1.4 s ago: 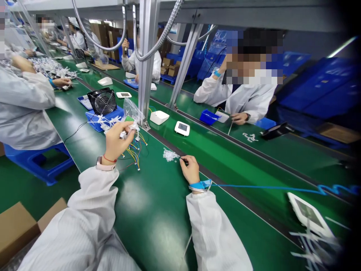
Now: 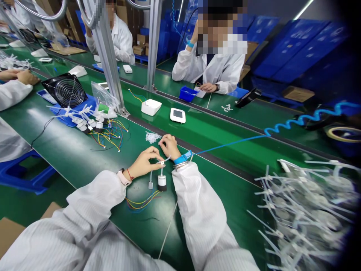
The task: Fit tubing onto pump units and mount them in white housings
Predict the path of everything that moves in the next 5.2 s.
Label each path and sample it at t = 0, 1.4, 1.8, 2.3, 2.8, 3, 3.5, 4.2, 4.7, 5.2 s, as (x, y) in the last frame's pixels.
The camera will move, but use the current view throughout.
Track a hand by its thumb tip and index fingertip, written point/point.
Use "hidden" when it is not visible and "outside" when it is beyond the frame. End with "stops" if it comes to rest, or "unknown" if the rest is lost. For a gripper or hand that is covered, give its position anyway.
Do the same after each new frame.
pump unit with tubing and wires: (162, 182) (173, 183) (172, 184) (172, 184) (172, 185) (173, 185) stops
left hand: (164, 166)/(164, 163) (184, 170)/(188, 167) (185, 170)/(186, 168) (183, 168)/(184, 168) (183, 170)/(185, 167) (183, 170)/(185, 166) (182, 167)/(183, 164) (183, 167)/(184, 164) (182, 170)/(185, 165) (181, 170)/(185, 166)
right hand: (160, 142)/(160, 144) (186, 167)/(187, 169) (186, 168)/(186, 169) (189, 168)/(186, 169) (188, 169)/(187, 168) (188, 169)/(187, 168) (188, 165)/(188, 165) (196, 163)/(190, 166) (188, 166)/(184, 168) (187, 166)/(184, 168)

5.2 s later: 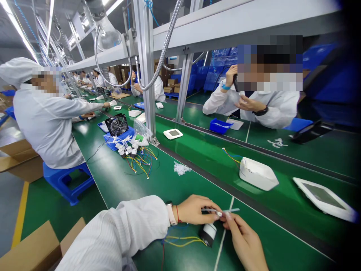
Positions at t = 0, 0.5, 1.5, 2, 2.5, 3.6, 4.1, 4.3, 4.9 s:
pump unit with tubing and wires: (208, 233) (207, 233) (207, 235) (206, 207) (207, 212) (222, 231) (223, 230) (220, 228) (219, 229)
left hand: (218, 219)/(223, 214) (219, 217)/(217, 213) (218, 215)/(217, 204) (211, 203)/(213, 200) (216, 212)/(202, 212) (219, 214)/(217, 206) (222, 220)/(217, 207) (223, 225)/(216, 207) (219, 220)/(213, 207)
right hand: (225, 215)/(221, 216) (234, 214)/(228, 214) (235, 214)/(226, 213) (234, 214)/(224, 213) (210, 218)/(213, 201) unknown

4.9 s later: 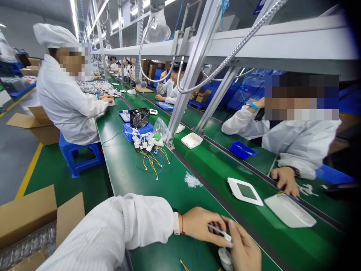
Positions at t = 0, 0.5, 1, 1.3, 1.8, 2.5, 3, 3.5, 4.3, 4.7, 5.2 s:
pump unit with tubing and wires: (226, 257) (218, 254) (210, 241) (206, 234) (200, 225) (200, 251) (196, 245) (256, 252) (233, 227) (232, 226) (227, 227)
white plastic housing: (192, 140) (192, 140) (192, 140) (192, 140) (208, 164) (238, 254) (243, 267) (229, 251) (221, 244) (225, 250) (225, 253)
left hand: (230, 249)/(224, 232) (216, 237)/(219, 236) (201, 233)/(210, 232) (201, 231)/(202, 230) (200, 236)/(209, 231) (191, 238)/(192, 240) (214, 263)/(204, 249) (253, 236)/(249, 233) (227, 220)/(228, 219) (227, 227)/(226, 224) (225, 239)/(231, 225)
right hand: (227, 223)/(222, 221) (237, 213)/(235, 212) (204, 165)/(203, 164) (199, 161)/(201, 157) (218, 173)/(221, 177) (254, 267)/(254, 255) (219, 268)/(224, 241) outside/(256, 261) (236, 239)/(237, 238) (228, 230)/(225, 228) (223, 233)/(220, 234)

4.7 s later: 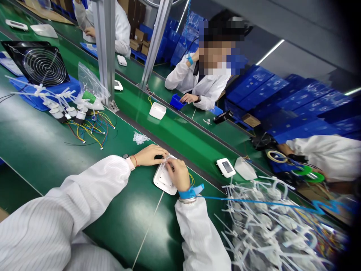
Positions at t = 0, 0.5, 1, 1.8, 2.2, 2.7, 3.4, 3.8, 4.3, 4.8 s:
pump unit with tubing and wires: (169, 160) (167, 162) (174, 166) (179, 170) (180, 171) (176, 168) (175, 167) (174, 168) (173, 166) hidden
left hand: (166, 162)/(166, 161) (165, 171)/(169, 160) (165, 171)/(169, 163) (176, 170)/(178, 169) (179, 170)/(176, 172) (168, 176)/(178, 160) (168, 176)/(179, 160) (167, 176)/(179, 161) (166, 174)/(172, 154) (161, 167)/(166, 157)
right hand: (167, 164)/(165, 164) (164, 167)/(163, 169) (182, 168)/(180, 168) (182, 172)/(179, 172) (179, 176)/(179, 176) (180, 174)/(179, 174) (177, 179)/(180, 170) (175, 177)/(175, 178) (173, 161)/(173, 159) unknown

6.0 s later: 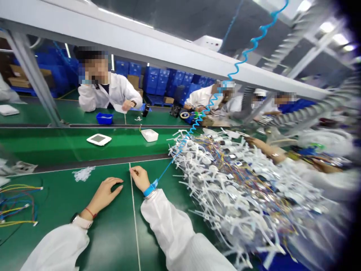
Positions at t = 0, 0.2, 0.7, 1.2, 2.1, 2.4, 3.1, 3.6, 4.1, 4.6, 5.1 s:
bunch of pump units with tubing: (189, 160) (189, 160) (189, 160) (189, 160) (204, 166) (203, 166) (207, 170) (212, 170) (214, 177) (209, 172) (221, 155)
left hand: (123, 186)/(124, 182) (139, 174)/(140, 171) (188, 134)/(187, 126) (195, 137)/(196, 139) (203, 156)/(207, 157) (208, 161)/(210, 161) (209, 159)/(215, 159) (217, 161)/(224, 160) (216, 165)/(222, 165) (216, 163)/(221, 161) (234, 146)/(234, 141)
right hand: (130, 170)/(128, 172) (148, 205)/(144, 204) (260, 240)/(275, 213) (235, 207)/(231, 183) (230, 193)/(221, 167) (222, 186)/(212, 170) (227, 186)/(220, 175) (234, 183)/(229, 178) (242, 189)/(229, 182) (225, 172)/(224, 172) (241, 146)/(238, 147)

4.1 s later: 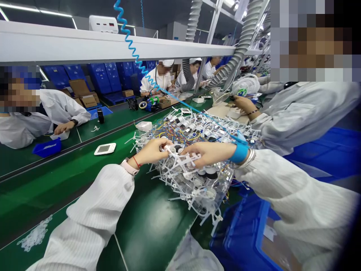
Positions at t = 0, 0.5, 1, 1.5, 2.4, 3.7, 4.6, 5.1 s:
bunch of pump units with tubing: (178, 158) (174, 155) (174, 138) (160, 141) outside outside hidden hidden
left hand: (168, 153)/(173, 149) (167, 150)/(171, 146) (168, 133)/(168, 126) (146, 141)/(147, 132) outside unknown
right hand: (191, 166)/(182, 163) (177, 155)/(179, 154) (172, 131)/(174, 130) (153, 140)/(156, 140) outside outside unknown

